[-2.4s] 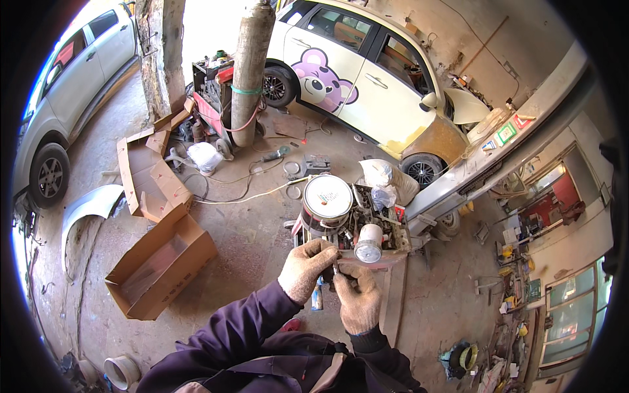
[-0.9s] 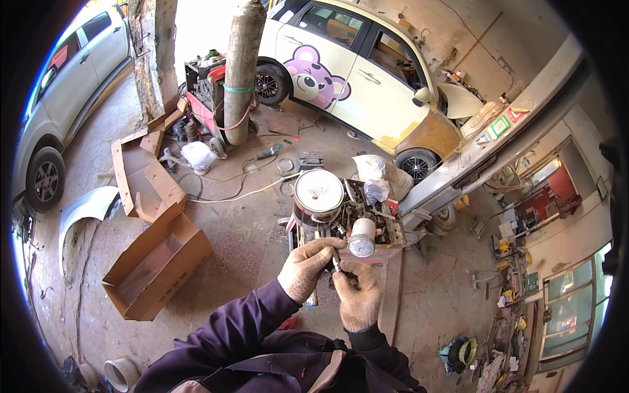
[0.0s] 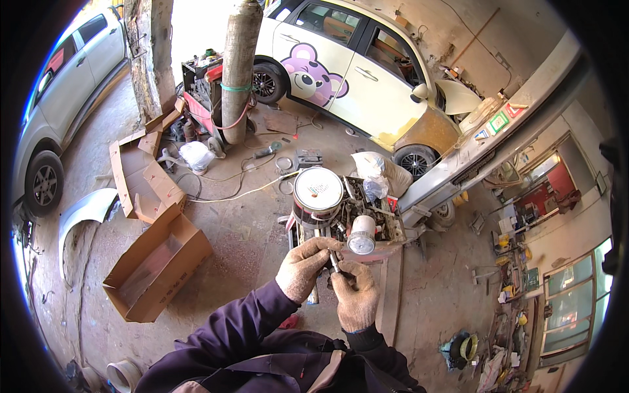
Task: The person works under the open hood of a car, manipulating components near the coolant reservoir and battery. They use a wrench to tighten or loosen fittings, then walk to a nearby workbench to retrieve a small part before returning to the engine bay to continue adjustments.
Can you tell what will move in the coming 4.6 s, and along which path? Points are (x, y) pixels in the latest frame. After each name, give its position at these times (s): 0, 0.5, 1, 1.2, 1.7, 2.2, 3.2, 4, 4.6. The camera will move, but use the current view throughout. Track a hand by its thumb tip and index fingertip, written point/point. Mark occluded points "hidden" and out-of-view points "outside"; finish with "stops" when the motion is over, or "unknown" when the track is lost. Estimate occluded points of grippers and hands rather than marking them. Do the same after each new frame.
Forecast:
metal ratchet wrench: (342, 275) (340, 275) (342, 274) (343, 274) (346, 272) (348, 270) (342, 270) (355, 282) (426, 309)
small silver socket: (334, 260) (331, 259) (333, 260) (336, 261) (337, 260) (339, 259) (334, 259) (348, 264) hidden
left hand: (327, 250)/(337, 245) (323, 251)/(332, 247) (325, 252)/(334, 249) (326, 251)/(336, 247) (328, 252)/(337, 246) (331, 250)/(337, 244) (326, 248)/(331, 242) (342, 263)/(346, 253) (432, 269)/(430, 276)
right hand: (332, 278)/(339, 268) (331, 277)/(338, 267) (332, 277)/(340, 268) (335, 276)/(342, 267) (336, 273)/(343, 264) (337, 271)/(345, 262) (333, 269)/(339, 260) (352, 282)/(356, 276) (426, 306)/(422, 307)

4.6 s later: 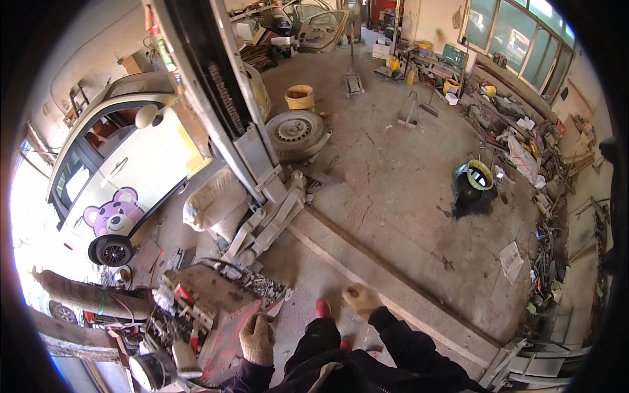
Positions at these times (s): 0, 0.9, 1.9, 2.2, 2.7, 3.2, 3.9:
metal ratchet wrench: (352, 293) hidden (359, 130) (338, 136) (349, 135) (346, 118) (348, 127)
left hand: (261, 316)/(270, 322) (306, 164)/(310, 169) (346, 135)/(346, 140) (346, 135)/(345, 137) (348, 133)/(345, 137) (348, 102)/(350, 108) (346, 123)/(351, 121)
right hand: (345, 295)/(348, 293) (409, 195)/(411, 197) (354, 129)/(359, 130) (337, 138)/(340, 139) (351, 137)/(355, 138) (349, 114)/(352, 117) (351, 130)/(352, 136)

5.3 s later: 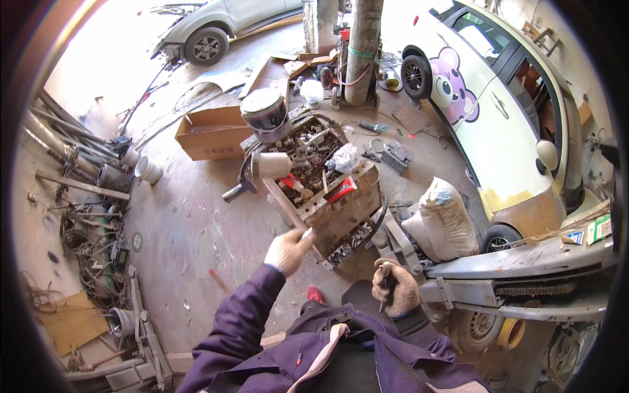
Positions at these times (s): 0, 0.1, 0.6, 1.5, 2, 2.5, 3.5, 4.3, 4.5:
metal ratchet wrench: (384, 288) (374, 283) (280, 245) (143, 214) (125, 183) (127, 144) (144, 89) (146, 78) (144, 74)
small silver socket: (308, 233) (310, 201) (245, 238) (139, 214) (124, 187) (124, 145) (142, 89) (146, 77) (145, 73)
left hand: (313, 238)/(306, 242) (310, 209)/(304, 207) (235, 235)/(238, 229) (137, 221)/(138, 216) (124, 191)/(126, 191) (123, 145)/(123, 146) (130, 162)/(131, 168) (122, 102)/(122, 105) (121, 107)/(121, 111)
right hand: (391, 265)/(378, 264) (377, 262)/(364, 261) (278, 232)/(270, 230) (138, 206)/(138, 212) (122, 179)/(124, 185) (123, 144)/(129, 147) (143, 87)/(143, 88) (147, 75)/(147, 76) (146, 71)/(145, 72)

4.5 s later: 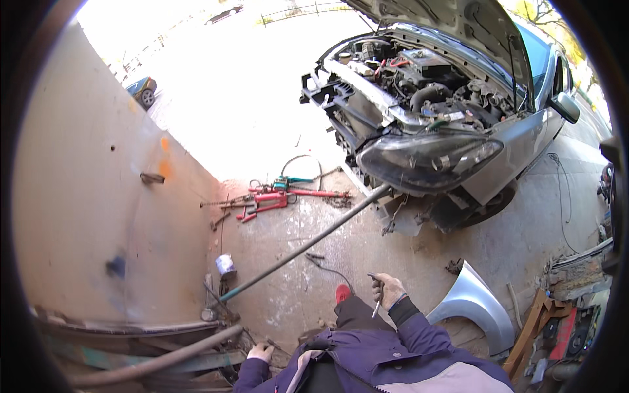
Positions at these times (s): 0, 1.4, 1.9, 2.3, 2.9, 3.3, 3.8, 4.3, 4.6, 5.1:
metal ratchet wrench: (378, 298) (345, 152) (358, 129) (367, 114) (364, 72) (363, 80) (364, 83) stops
small silver socket: (371, 276) (352, 139) (363, 118) (370, 106) (359, 72) hidden hidden hidden hidden hidden
left hand: (271, 345)/(266, 343) (275, 136)/(274, 141) (289, 121)/(287, 125) (305, 99)/(304, 99) (342, 66)/(343, 64) (346, 70)/(350, 68) stops
right hand: (376, 272)/(375, 277) (357, 143)/(354, 143) (365, 121)/(363, 122) (372, 107)/(372, 108) (359, 71)/(364, 73) (362, 79)/(365, 80) stops

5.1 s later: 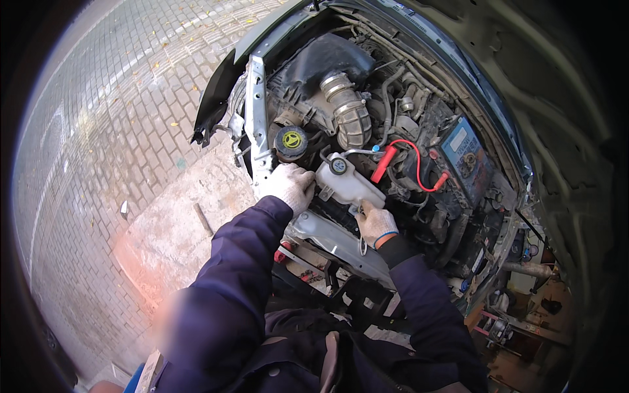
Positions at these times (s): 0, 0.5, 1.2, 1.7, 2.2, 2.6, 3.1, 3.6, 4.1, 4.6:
metal ratchet wrench: (363, 230) (368, 212) (362, 214) (358, 207) stops

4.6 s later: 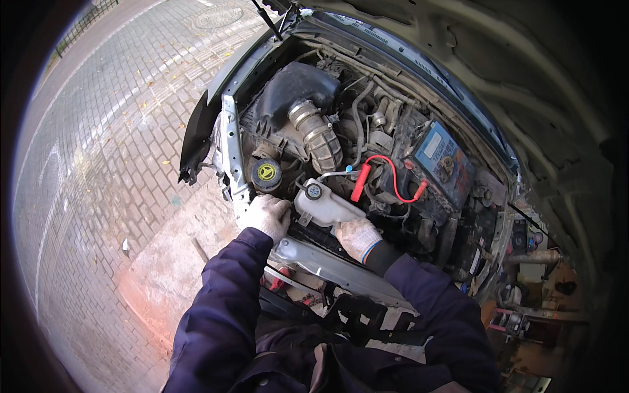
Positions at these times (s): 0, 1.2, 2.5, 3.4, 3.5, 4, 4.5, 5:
metal ratchet wrench: (338, 230) (341, 230) (341, 232) (317, 218) (315, 218) (313, 222) (315, 217) (321, 199)
right hand: (343, 235)/(343, 229) (346, 233)/(346, 227) (341, 233)/(346, 228) (317, 215)/(315, 209) (318, 215)/(313, 211) (310, 225)/(313, 220) (307, 220)/(313, 212) (308, 218)/(308, 213)

